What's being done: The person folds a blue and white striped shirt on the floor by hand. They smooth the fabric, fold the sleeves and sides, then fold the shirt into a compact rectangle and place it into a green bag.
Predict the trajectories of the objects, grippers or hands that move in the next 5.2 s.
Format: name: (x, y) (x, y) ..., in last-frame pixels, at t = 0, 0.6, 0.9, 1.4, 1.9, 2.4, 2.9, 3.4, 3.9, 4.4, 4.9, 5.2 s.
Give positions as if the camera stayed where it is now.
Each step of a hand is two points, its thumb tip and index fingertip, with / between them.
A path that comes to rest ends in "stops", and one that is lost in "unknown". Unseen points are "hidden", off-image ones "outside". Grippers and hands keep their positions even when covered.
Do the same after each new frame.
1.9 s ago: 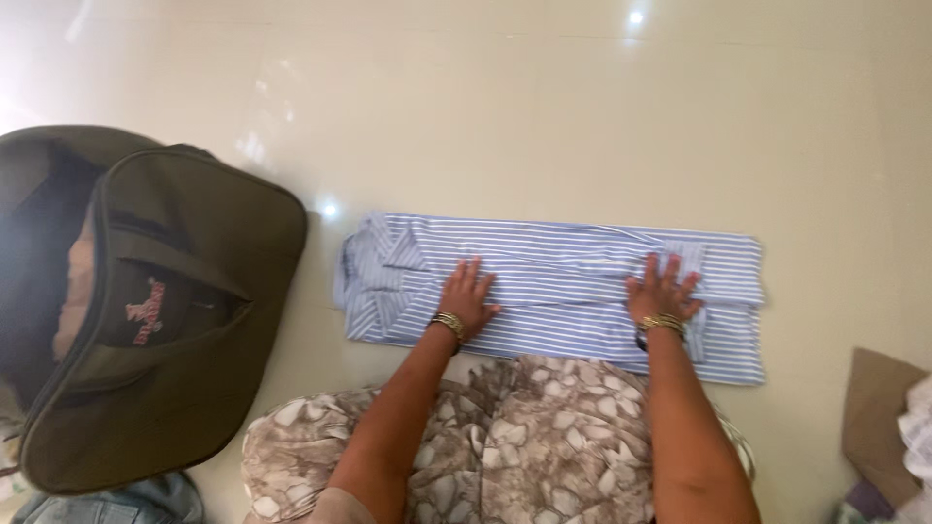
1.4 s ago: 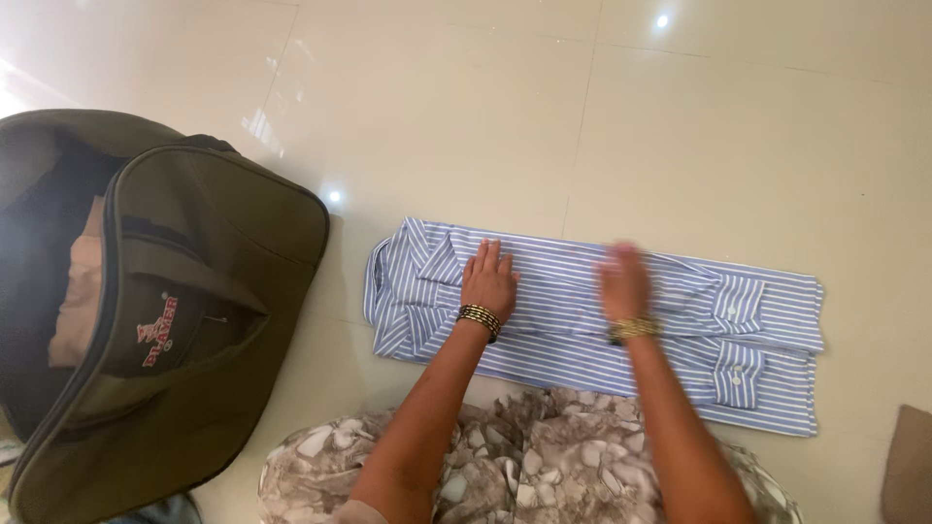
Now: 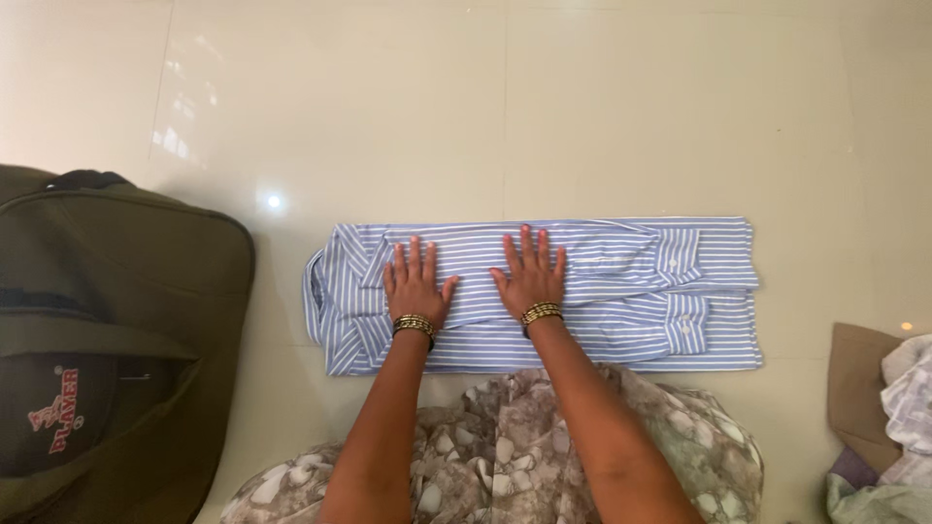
blue and white striped shirt: (533, 295) (533, 295) (533, 295) (533, 295) (533, 295) (533, 295) (530, 290) (516, 290) (493, 294) (465, 294) (446, 286) (463, 283)
left hand: (454, 276)/(429, 244) (518, 270)/(502, 237) (494, 264)/(475, 235) (482, 304)/(468, 269) (499, 300)/(472, 271) (482, 302)/(464, 267) (478, 304)/(461, 270) (647, 261)/(632, 247) (529, 250)/(582, 253) (461, 268)/(515, 262) (469, 276)/(436, 269) (492, 293)/(472, 267)
right hand: (493, 267)/(509, 233) (557, 249)/(583, 222) (604, 257)/(621, 233) (574, 286)/(601, 258) (594, 292)/(623, 265) (558, 286)/(582, 255) (707, 281)/(739, 287) (673, 270)/(686, 269) (569, 279)/(575, 265) (510, 290)/(518, 280) (576, 282)/(592, 271) (588, 280)/(607, 272)

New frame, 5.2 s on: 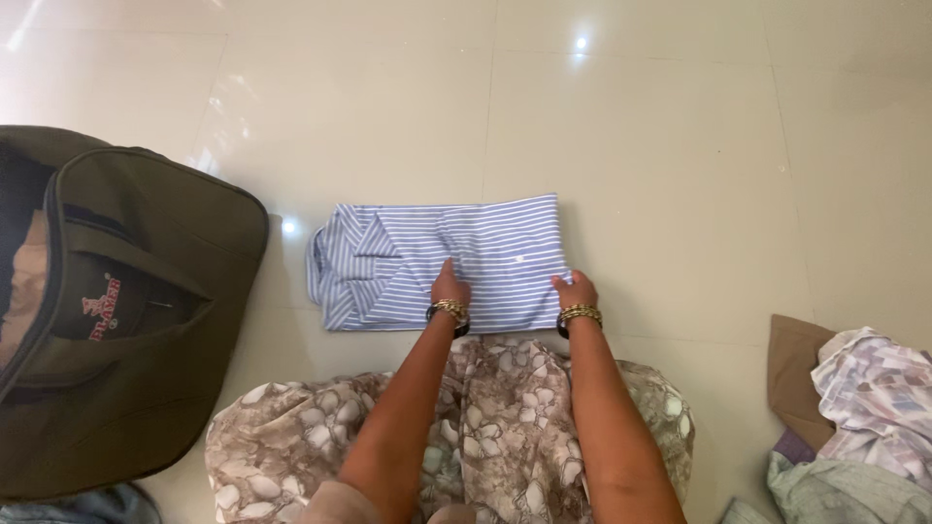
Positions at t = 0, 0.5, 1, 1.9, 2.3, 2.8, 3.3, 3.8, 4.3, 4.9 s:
blue and white striped shirt: (438, 266) (459, 262) (460, 255) (456, 258) (456, 258) (456, 258) (456, 258) (456, 258) (465, 249) (492, 220)
left hand: (466, 284)/(451, 261) (491, 251)/(460, 223) (491, 256)/(481, 227) (507, 290)/(496, 257) (508, 248)/(500, 222) (501, 241)/(487, 210) (519, 239)/(513, 215) stops
right hand: (553, 278)/(572, 274) (564, 280)/(593, 261) (567, 265)/(571, 259) (535, 286)/(565, 273) (516, 245)/(518, 226) (519, 222)/(534, 201) (526, 242)/(533, 219) (587, 208)/(585, 199) (575, 220)/(568, 214) (507, 231)/(511, 212)

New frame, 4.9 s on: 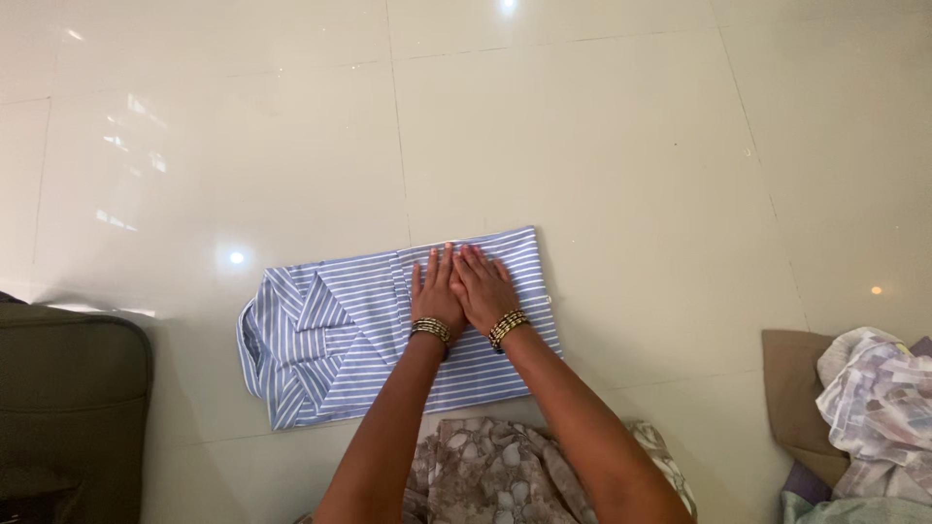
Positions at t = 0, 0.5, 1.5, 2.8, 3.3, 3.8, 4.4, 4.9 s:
blue and white striped shirt: (402, 329) (402, 329) (402, 329) (402, 329) (402, 329) (402, 329) (423, 365) (427, 367)
left hand: (468, 282)/(460, 249) (450, 299)/(427, 265) (460, 353)/(444, 315) (473, 339)/(467, 302) (477, 300)/(468, 266) (462, 305)/(440, 270) (369, 368)/(351, 332) (355, 341)/(350, 322)
right hand: (456, 280)/(457, 252) (543, 287)/(563, 259) (476, 342)/(490, 303) (496, 318)/(512, 287) (465, 282)/(465, 256) (530, 253)/(556, 222) (559, 303)/(565, 295) (543, 279)/(563, 266)

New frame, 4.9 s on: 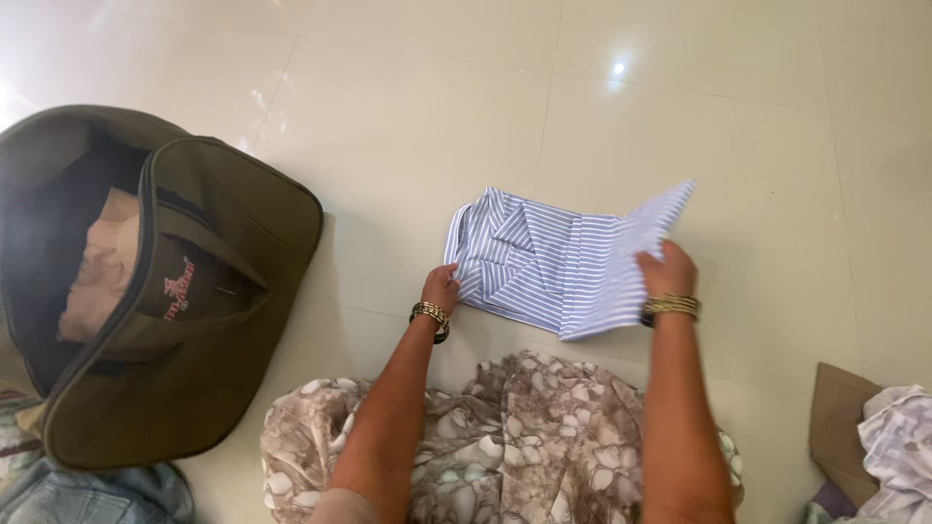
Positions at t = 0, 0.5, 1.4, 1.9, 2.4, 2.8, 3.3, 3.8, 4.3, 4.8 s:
blue and white striped shirt: (559, 268) (503, 254) (523, 271) (548, 279) (535, 275) (525, 282) (523, 288) (525, 286) (524, 274) (524, 274)
left hand: (456, 281)/(454, 266) (447, 269)/(449, 267) (465, 290)/(446, 264) (501, 314)/(483, 312) (473, 296)/(458, 271) (470, 278)/(454, 271) (448, 274)/(459, 262) (460, 260)/(461, 252) (448, 240)/(435, 229) (526, 243)/(526, 217)
right hand: (637, 254)/(654, 250) (443, 271)/(454, 258) (537, 335)/(570, 309) (605, 320)/(631, 295) (584, 315)/(586, 321) (600, 289)/(595, 285) (596, 268)/(590, 264) (581, 259)/(585, 259) (596, 257)/(605, 246) (533, 236)/(533, 219)

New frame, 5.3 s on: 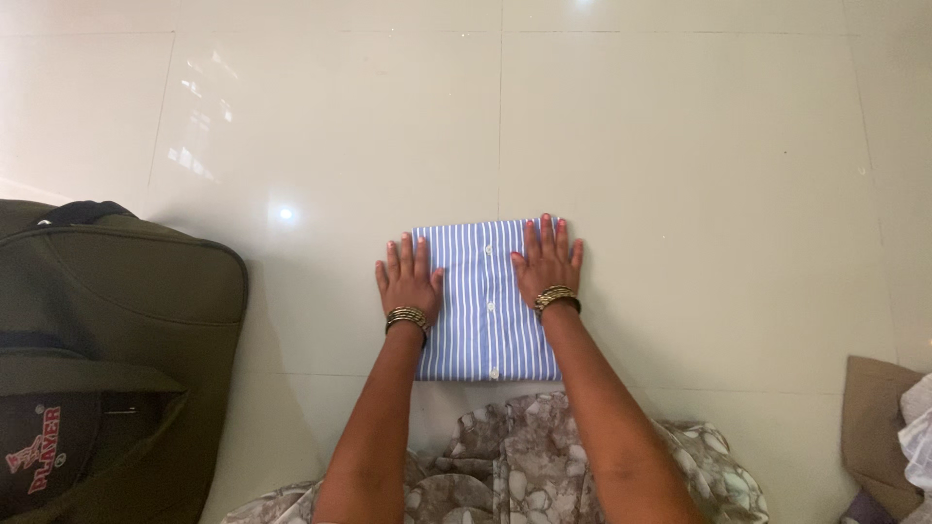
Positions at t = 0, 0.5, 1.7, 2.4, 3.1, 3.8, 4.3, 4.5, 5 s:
left hand: (439, 269)/(420, 239) (477, 304)/(457, 271) (474, 307)/(451, 276) (475, 296)/(454, 266) (449, 287)/(428, 257) (453, 349)/(422, 315) (429, 339)/(417, 333) (430, 344)/(420, 344) (434, 333)/(447, 330)
right hand: (515, 253)/(532, 222) (515, 296)/(524, 270) (555, 259)/(560, 260) (592, 247)/(585, 239) (547, 271)/(567, 242) (549, 331)/(575, 299) (558, 338)/(581, 319) (562, 338)/(576, 332) (597, 301)/(588, 309)

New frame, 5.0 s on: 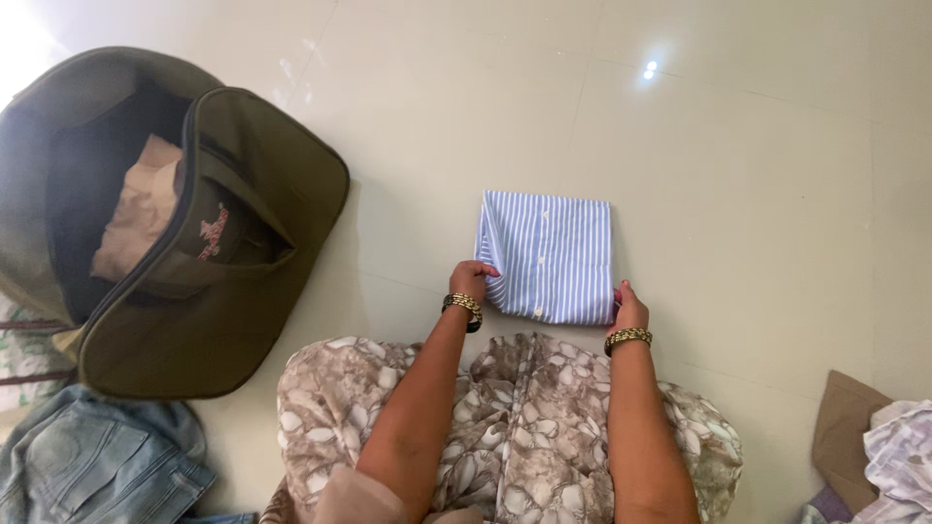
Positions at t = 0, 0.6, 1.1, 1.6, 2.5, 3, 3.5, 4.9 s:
left hand: (482, 276)/(494, 275) (472, 269)/(465, 264) (461, 267)/(458, 265) (488, 245)/(476, 248) (486, 222)/(476, 219) (475, 205)/(472, 186) (517, 227)/(505, 204) (503, 306)/(511, 289)
right hand: (625, 279)/(616, 286) (604, 266)/(603, 269) (602, 261)/(606, 269) (598, 267)/(603, 268) (596, 262)/(610, 251) (607, 250)/(615, 235) (532, 228)/(554, 207) (546, 310)/(575, 277)

